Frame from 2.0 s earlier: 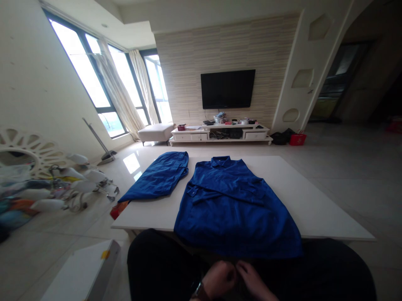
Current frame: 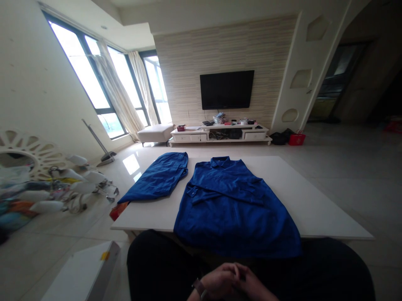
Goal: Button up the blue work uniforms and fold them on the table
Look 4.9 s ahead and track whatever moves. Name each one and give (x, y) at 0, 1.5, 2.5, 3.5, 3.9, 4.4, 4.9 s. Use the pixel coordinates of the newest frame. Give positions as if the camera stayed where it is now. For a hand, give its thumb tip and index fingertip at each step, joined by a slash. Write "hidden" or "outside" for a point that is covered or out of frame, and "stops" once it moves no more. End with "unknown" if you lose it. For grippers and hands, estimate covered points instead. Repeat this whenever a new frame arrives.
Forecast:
left hand: (238, 281)/(237, 279) (238, 276)/(233, 272) (242, 283)/(233, 277) (240, 272)/(236, 271) stops
right hand: (230, 281)/(226, 273) (241, 270)/(236, 262) (240, 270)/(236, 265) (238, 270)/(236, 270) stops

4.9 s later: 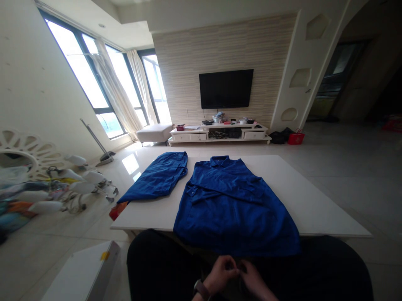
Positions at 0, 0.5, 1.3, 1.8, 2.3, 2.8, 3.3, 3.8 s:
left hand: (240, 272)/(235, 270) (240, 273)/(236, 270) (240, 270)/(236, 269) (240, 270)/(237, 269) (238, 272)/(236, 270) (236, 262)/(234, 274) (244, 287)/(231, 275) (242, 277)/(231, 274)

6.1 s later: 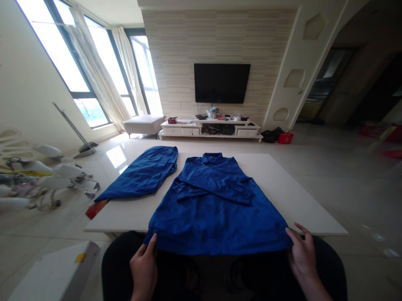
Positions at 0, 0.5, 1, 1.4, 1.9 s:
blue collared work jacket: (217, 202) (219, 231) (214, 192) (213, 201) (217, 200)
right hand: (286, 228)/(294, 223) (356, 267)/(333, 249) (250, 171)/(251, 166) (240, 213)/(238, 205) (235, 215)/(231, 204)

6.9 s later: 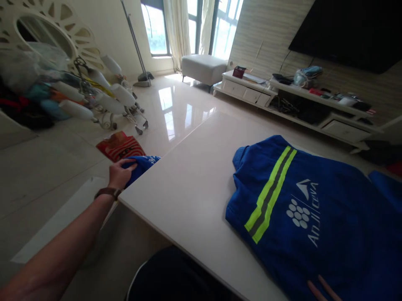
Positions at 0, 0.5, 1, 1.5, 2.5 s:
blue collared work jacket: (311, 217) (311, 217) (311, 217) (325, 244) outside
blue striped uniform with Chinese lettering: hidden (140, 52) (175, 124) (202, 179) (202, 179)

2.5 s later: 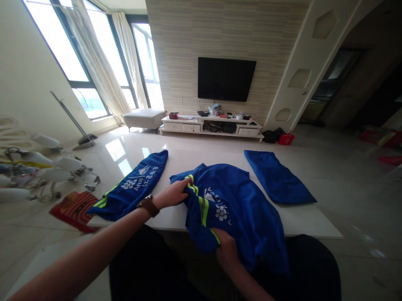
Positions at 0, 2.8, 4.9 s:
blue collared work jacket: (234, 213) (219, 200) (221, 197)
left hand: (186, 193)/(193, 186) (176, 184)/(174, 182) (196, 207)/(197, 204)
right hand: (217, 239)/(208, 226) (235, 212)/(233, 202) (273, 217)/(272, 216)

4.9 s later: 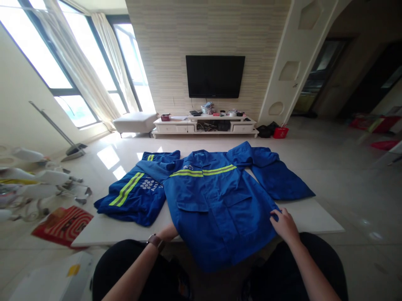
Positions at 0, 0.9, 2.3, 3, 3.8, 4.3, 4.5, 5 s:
blue collared work jacket: (217, 201) (210, 205) (210, 205) (210, 204) (211, 204) (210, 199) (210, 197) (210, 195)
left hand: (190, 215)/(192, 211) (199, 248)/(194, 263) (225, 255)/(223, 249) (227, 254)/(222, 254) (225, 255)/(222, 246) (222, 243)/(218, 236) (220, 236)/(218, 233) (220, 205)/(218, 209)
right hand: (272, 216)/(271, 215) (231, 271)/(225, 252) (225, 243)/(227, 253) (223, 242)/(226, 252) (223, 243)/(223, 251) (218, 231)/(220, 239) (216, 224)/(219, 231) (219, 194)/(223, 204)

